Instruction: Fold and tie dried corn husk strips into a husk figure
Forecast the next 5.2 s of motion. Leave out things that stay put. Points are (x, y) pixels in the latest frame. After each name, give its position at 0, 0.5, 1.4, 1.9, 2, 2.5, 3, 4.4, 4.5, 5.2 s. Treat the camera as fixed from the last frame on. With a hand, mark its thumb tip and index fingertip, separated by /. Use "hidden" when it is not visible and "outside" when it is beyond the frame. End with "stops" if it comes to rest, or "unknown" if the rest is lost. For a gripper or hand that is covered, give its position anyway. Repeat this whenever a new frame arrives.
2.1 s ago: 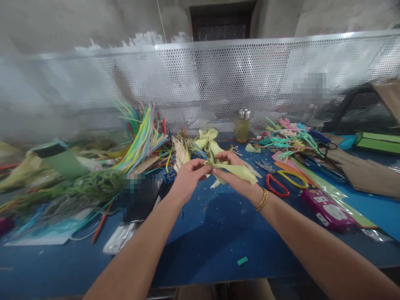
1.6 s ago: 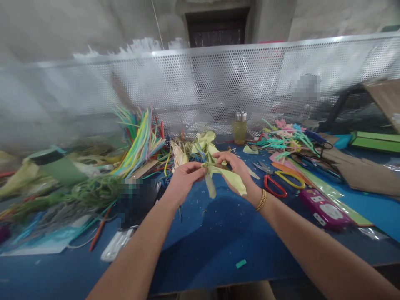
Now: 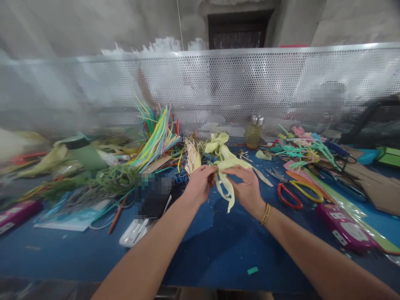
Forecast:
pale green woven corn husk strips: (219, 169) (220, 172) (225, 173) (227, 173) (227, 172) (219, 168) (219, 173) (225, 178) stops
left hand: (219, 168)/(212, 173) (222, 172)/(215, 175) (226, 174)/(222, 177) (230, 174)/(224, 176) (229, 172)/(225, 174) (219, 166)/(214, 168) (218, 168)/(213, 171) (225, 170)/(223, 173) (225, 170)/(224, 173) (225, 172)/(228, 173)
right hand: (225, 177)/(223, 174) (227, 179)/(219, 178) (227, 172)/(232, 172) (229, 169)/(231, 173) (229, 169)/(231, 173) (227, 172)/(231, 171) (228, 179)/(216, 179) (229, 181)/(237, 186) (229, 181)/(238, 185) (228, 177)/(234, 185)

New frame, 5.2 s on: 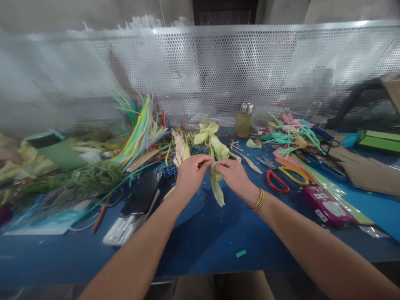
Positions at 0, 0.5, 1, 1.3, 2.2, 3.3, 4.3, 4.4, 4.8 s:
right hand: (216, 168)/(222, 175) (214, 165)/(217, 171) (215, 165)/(216, 170) (218, 164)/(218, 168) (218, 167)/(218, 171) (220, 163)/(219, 166) (220, 163)/(219, 163) (220, 163)/(219, 162) (220, 164)/(215, 164)

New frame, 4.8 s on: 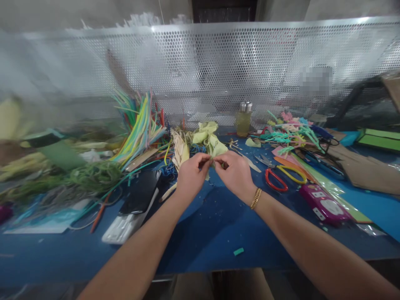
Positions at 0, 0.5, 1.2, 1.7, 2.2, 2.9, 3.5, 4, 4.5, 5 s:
left hand: (211, 162)/(212, 160) (209, 163)/(210, 163) (212, 163)/(211, 164) (211, 164)/(213, 163) (210, 164)/(213, 163) (210, 163)/(212, 160) (211, 162)/(211, 163) stops
right hand: (218, 163)/(213, 163) (216, 164)/(214, 168) (214, 165)/(217, 171) (217, 165)/(217, 169) (217, 164)/(216, 166) (218, 163)/(214, 165) (218, 163)/(216, 165) (217, 166)/(215, 166) (218, 168)/(217, 170) (218, 169)/(217, 171)

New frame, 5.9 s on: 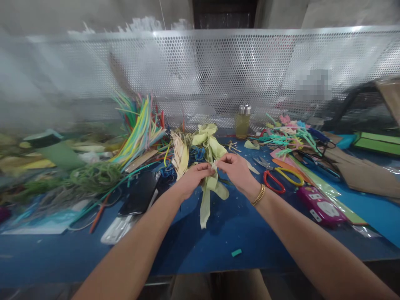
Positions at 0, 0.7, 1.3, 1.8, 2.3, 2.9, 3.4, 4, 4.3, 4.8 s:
pale green woven corn husk strips: (212, 173) (216, 184) (215, 174) (208, 170) (207, 170) (211, 170) stops
left hand: (217, 170)/(214, 175) (221, 181)/(228, 188) (219, 172)/(223, 175) (212, 166)/(207, 167) (212, 170)/(207, 170) (211, 168)/(208, 172) (211, 170)/(208, 172) (209, 169)/(209, 172) (208, 170)/(210, 173) (215, 173)/(211, 170)
right hand: (218, 165)/(221, 168) (230, 152)/(231, 154) (231, 145)/(233, 154) (215, 168)/(218, 169) (223, 162)/(224, 164) (215, 171)/(215, 174) (214, 172)/(220, 177) (216, 169)/(210, 173) stops

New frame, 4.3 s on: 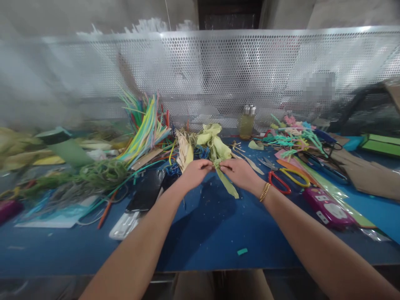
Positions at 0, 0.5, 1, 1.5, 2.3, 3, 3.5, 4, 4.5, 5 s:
pale green woven corn husk strips: (217, 167) (215, 169) (211, 165) (210, 171) (215, 170) (215, 174) (216, 176) (214, 172) (217, 167) (217, 166)
left hand: (213, 169)/(215, 172) (220, 172)/(216, 170) (216, 166)/(210, 166) (215, 165)/(210, 164) (220, 168)/(217, 172) (220, 172)/(213, 176) (220, 175)/(216, 177) (212, 169)/(209, 164) (217, 171)/(215, 169) (218, 164)/(217, 167)
right hand: (221, 169)/(217, 172) (220, 171)/(218, 172) (216, 168)/(222, 166) (212, 177)/(216, 184) (220, 168)/(219, 169) (222, 165)/(221, 169) (226, 164)/(224, 166) (217, 172)/(214, 173) (221, 166)/(217, 164) (221, 166)/(220, 163)

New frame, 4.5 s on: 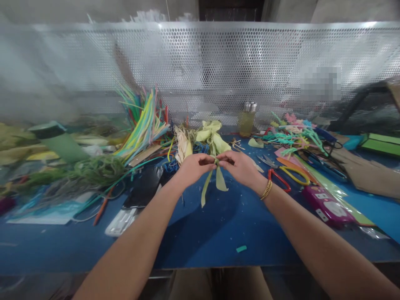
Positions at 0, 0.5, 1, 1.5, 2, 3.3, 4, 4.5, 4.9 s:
left hand: (216, 167)/(215, 166) (218, 160)/(217, 163) (219, 164)/(216, 167) (224, 171)/(218, 174) (218, 166)/(213, 169) (216, 169)/(212, 162) (218, 168)/(208, 164) (214, 169)/(202, 163) (217, 164)/(214, 167)
right hand: (221, 163)/(217, 161) (221, 163)/(219, 159) (220, 161)/(222, 162) (218, 159)/(220, 166) (218, 161)/(224, 170) (220, 162)/(221, 171) (216, 170)/(219, 170) (216, 169)/(220, 170) (219, 166)/(219, 165)

